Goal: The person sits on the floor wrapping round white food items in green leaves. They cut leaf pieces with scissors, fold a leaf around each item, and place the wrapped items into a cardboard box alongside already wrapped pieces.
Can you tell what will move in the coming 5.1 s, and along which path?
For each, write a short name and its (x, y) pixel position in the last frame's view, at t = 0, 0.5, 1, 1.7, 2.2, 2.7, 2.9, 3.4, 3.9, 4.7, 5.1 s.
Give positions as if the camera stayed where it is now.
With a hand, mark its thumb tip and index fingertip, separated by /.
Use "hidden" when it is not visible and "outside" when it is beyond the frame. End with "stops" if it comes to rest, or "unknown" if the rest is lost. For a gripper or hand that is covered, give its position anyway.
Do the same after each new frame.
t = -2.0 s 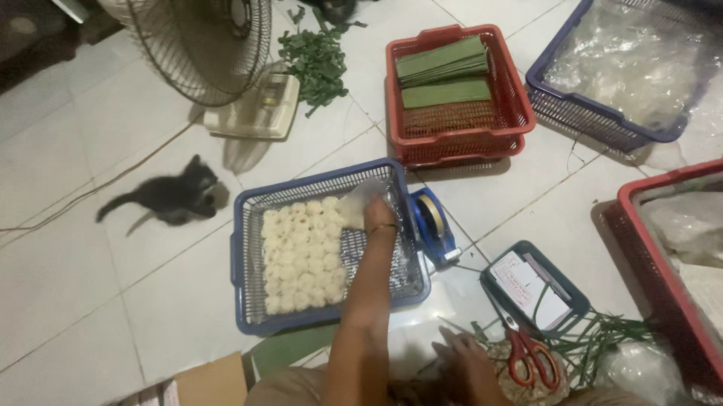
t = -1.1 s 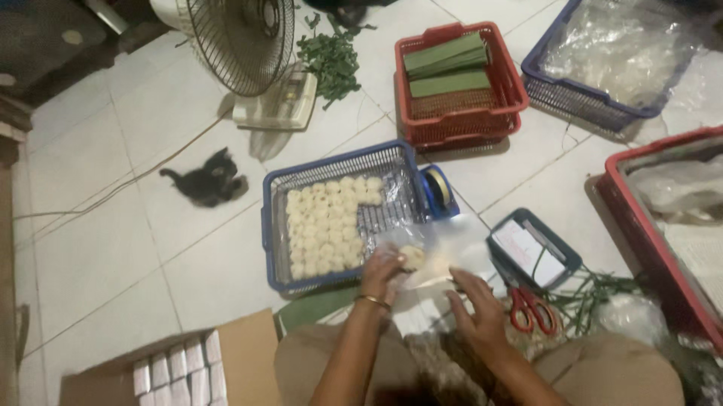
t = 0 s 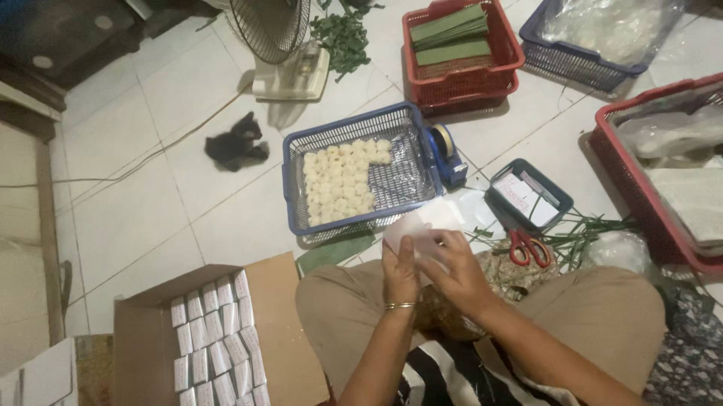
round white food ball: (420, 242) (421, 240) (431, 235) (418, 245) (428, 252) (460, 244) (442, 244) (425, 260) (417, 238) hidden hidden
small clear plastic wrapper: (410, 238) (419, 238) (426, 232) (411, 245) (420, 251) (454, 244) (439, 244) (425, 261) (413, 237) hidden hidden
green leaf strip: (336, 250) (336, 250) (336, 250) (336, 250) (340, 244) (339, 248) (395, 250) (399, 273) (398, 305) (418, 224) (402, 214)
red-handled scissors: (520, 239) (520, 239) (520, 239) (520, 239) (520, 239) (520, 239) (520, 239) (520, 239) (520, 239) (519, 241) (535, 246)
left hand: (407, 235)/(409, 219) (430, 244)/(420, 215) (423, 228)/(413, 217) (303, 242)/(300, 233) (310, 245)/(300, 230) (319, 231)/(318, 226) (358, 243)/(363, 230) (398, 239)/(427, 244) (387, 296)/(387, 282) (428, 243)/(413, 204) (420, 250)/(396, 196)
right hand: (420, 264)/(415, 246) (427, 258)/(436, 221) (425, 242)/(435, 205) (417, 235)/(409, 231) (426, 249)/(421, 241) (460, 241)/(461, 231) (447, 243)/(442, 230) (433, 260)/(429, 246) (424, 232)/(425, 224) (521, 247)/(534, 245) (549, 252)/(546, 250)

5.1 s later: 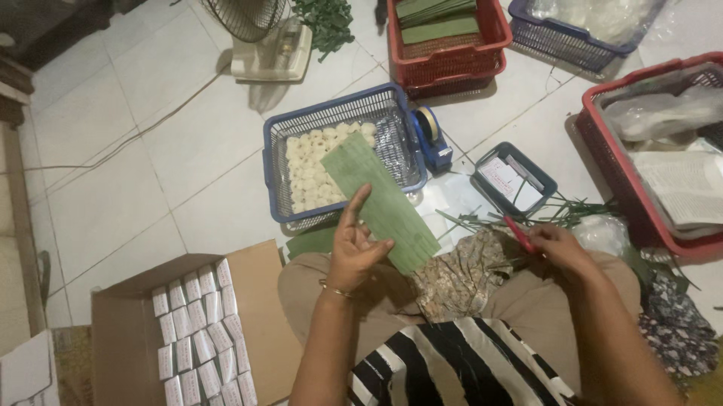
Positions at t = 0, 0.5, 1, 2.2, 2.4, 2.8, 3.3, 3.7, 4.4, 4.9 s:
green leaf strip: (380, 203) (424, 210) (444, 224) (461, 269) (389, 216) (375, 231) (386, 231) (369, 225) stops
red-handled scissors: (516, 231) (492, 218) (497, 222) (485, 228) (512, 219) (467, 278) (464, 290) (464, 291) (458, 293) (457, 293)
left hand: (391, 243)/(367, 187) (421, 252)/(410, 194) (431, 255)/(410, 204) (456, 276)/(454, 258) (390, 215)/(390, 204) (361, 217)/(338, 199) (380, 229)/(362, 201) (380, 244)/(351, 188) stops
right hand: (526, 240)/(522, 239) (471, 252)/(478, 230) (473, 250)/(490, 233) (481, 252)/(487, 233) (514, 252)/(503, 235) (468, 304)/(461, 296) (466, 318)/(457, 304) (473, 330)/(462, 301) (463, 334)/(456, 305) (461, 337)/(456, 307)

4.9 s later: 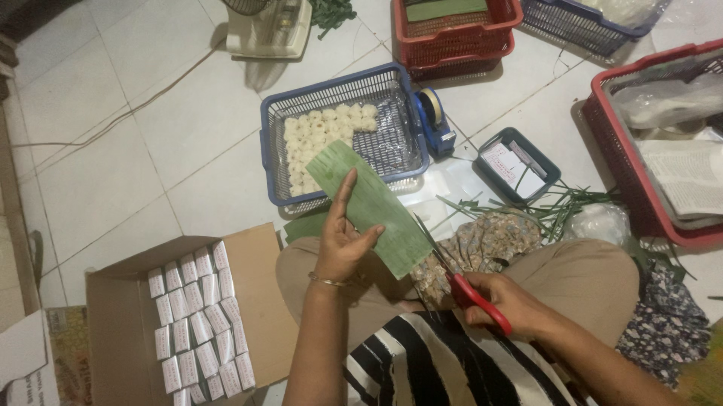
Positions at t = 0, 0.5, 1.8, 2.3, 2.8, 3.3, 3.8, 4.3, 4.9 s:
round white food ball: (407, 217) (407, 217) (407, 217) (407, 217) (407, 217) (407, 217) (407, 217) (407, 217) (430, 210)
small clear plastic wrapper: (406, 218) (406, 218) (406, 218) (406, 218) (406, 218) (406, 218) (406, 218) (406, 218) (427, 207)
green leaf strip: (369, 209) (371, 210) (408, 233) (421, 242) (435, 255) (451, 276) (331, 254) (327, 234) (342, 225)
red-handled scissors: (455, 280) (455, 280) (462, 275) (465, 273) (470, 270) (474, 265) (497, 210) stops
left hand: (383, 230)/(353, 170) (383, 233)/(353, 172) (417, 259)/(396, 194) (428, 268)/(413, 203) (439, 285)/(431, 216) (452, 303)/(450, 236) (329, 246)/(292, 228) (316, 227)/(316, 220) (335, 229)/(324, 222)
right hand: (460, 325)/(455, 294) (459, 316)/(459, 305) (458, 312)/(466, 303) (459, 306)/(471, 300) (462, 304)/(468, 294) (469, 296)/(470, 286) (498, 218)/(515, 206) (425, 192)/(423, 204) (424, 196)/(419, 193)

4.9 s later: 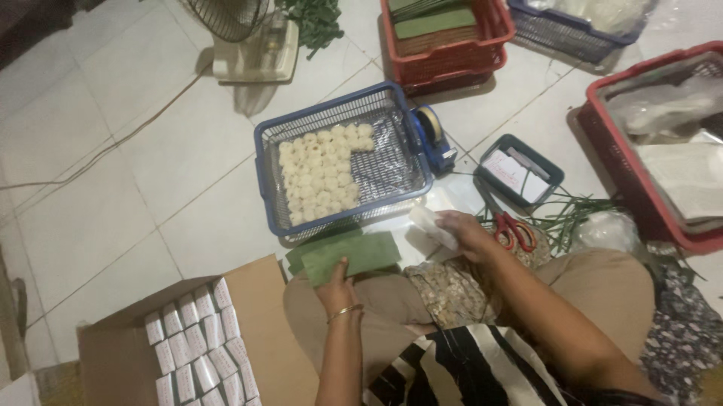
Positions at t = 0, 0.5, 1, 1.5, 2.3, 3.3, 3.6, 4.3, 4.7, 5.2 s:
round white food ball: (437, 230) (443, 241) (423, 268) hidden hidden hidden hidden hidden hidden hidden
small clear plastic wrapper: (434, 227) (443, 241) (429, 267) hidden hidden hidden hidden hidden hidden hidden
green leaf strip: (351, 256) (422, 259) (429, 281) (459, 261) (441, 247) (451, 233) (453, 236) (469, 236) (433, 247) (434, 244)
left hand: (344, 261)/(331, 253) (388, 277)/(411, 236) (404, 276)/(430, 242) (456, 274)/(438, 240) (437, 252)/(426, 236) (382, 201)/(374, 206) (387, 206)/(373, 207) (360, 238)/(355, 238) (414, 250)/(413, 250) (435, 247)/(434, 230)
right hand: (436, 222)/(430, 217) (462, 248)/(452, 232) (449, 279)/(440, 261) (464, 279)/(452, 257) (455, 263)/(459, 238) (453, 229)/(452, 212) (451, 233)/(450, 215) (472, 231)/(473, 219) (444, 250)/(450, 237) (453, 240)/(447, 236)

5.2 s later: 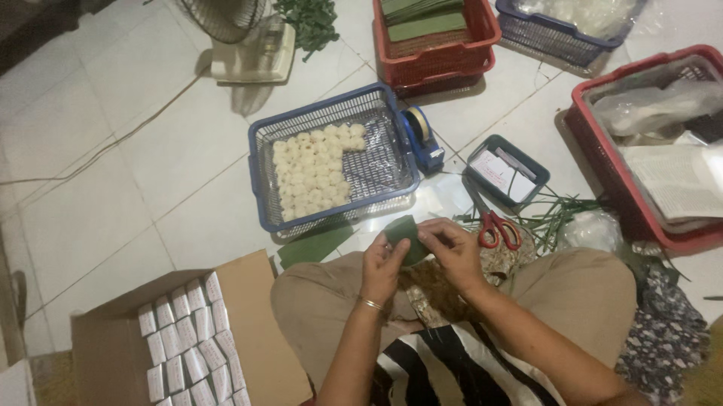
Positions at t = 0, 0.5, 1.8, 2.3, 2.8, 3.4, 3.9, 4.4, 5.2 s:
green leaf strip: (406, 240) (394, 247) (407, 239) (412, 252) (410, 235) (413, 227) (411, 196) (420, 198) (433, 250)
white printed paper label: hidden hidden (437, 294) (422, 256) (412, 226) (408, 205) (404, 190) (415, 209) (435, 244)
left hand: (406, 242)/(406, 226) (399, 238)/(391, 226) (421, 238)/(400, 213) (421, 253)/(404, 223) (409, 240)/(399, 215) (401, 218)/(400, 217) (405, 201)/(401, 196) (414, 212)/(418, 200) (436, 264)/(423, 236)
right hand: (424, 236)/(419, 232) (480, 158)/(481, 157) (443, 278)/(433, 259) (430, 248)/(427, 240) (422, 257)/(419, 230) (448, 135)/(450, 129) (435, 135)/(436, 135) (457, 164)/(453, 166) (448, 256)/(436, 240)

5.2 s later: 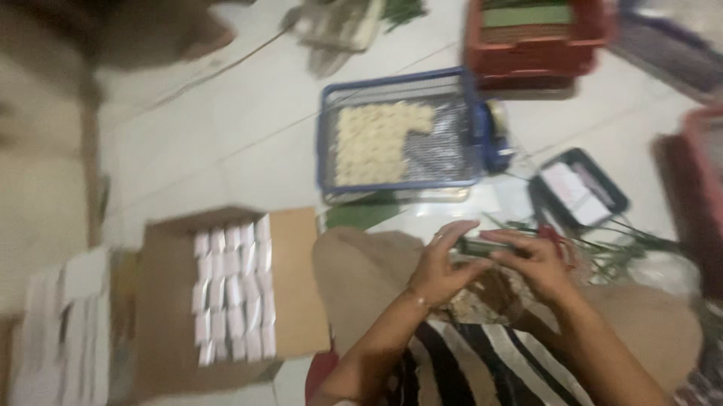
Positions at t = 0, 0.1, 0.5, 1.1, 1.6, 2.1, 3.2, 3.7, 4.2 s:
green leaf strip: (479, 246) (469, 246) (326, 248) (227, 339) (226, 338) (229, 338) hidden hidden hidden
white printed paper label: (483, 240) (474, 242) (325, 245) (229, 337) (226, 335) (229, 337) hidden hidden hidden
left hand: (480, 260)/(473, 229) (473, 259)/(464, 229) (334, 258)/(309, 248) (240, 347)/(227, 354) (234, 345)/(222, 348) (234, 337)/(227, 342) (274, 299)/(234, 305) (379, 227)/(374, 218) (484, 234)/(487, 229)
right hand: (494, 256)/(484, 237) (486, 260)/(477, 235) (422, 249)/(426, 206) (452, 233)/(458, 209) (452, 233)/(457, 210) (449, 236)/(455, 215) (460, 254)/(459, 232) (505, 235)/(507, 235) (509, 222)/(511, 206)

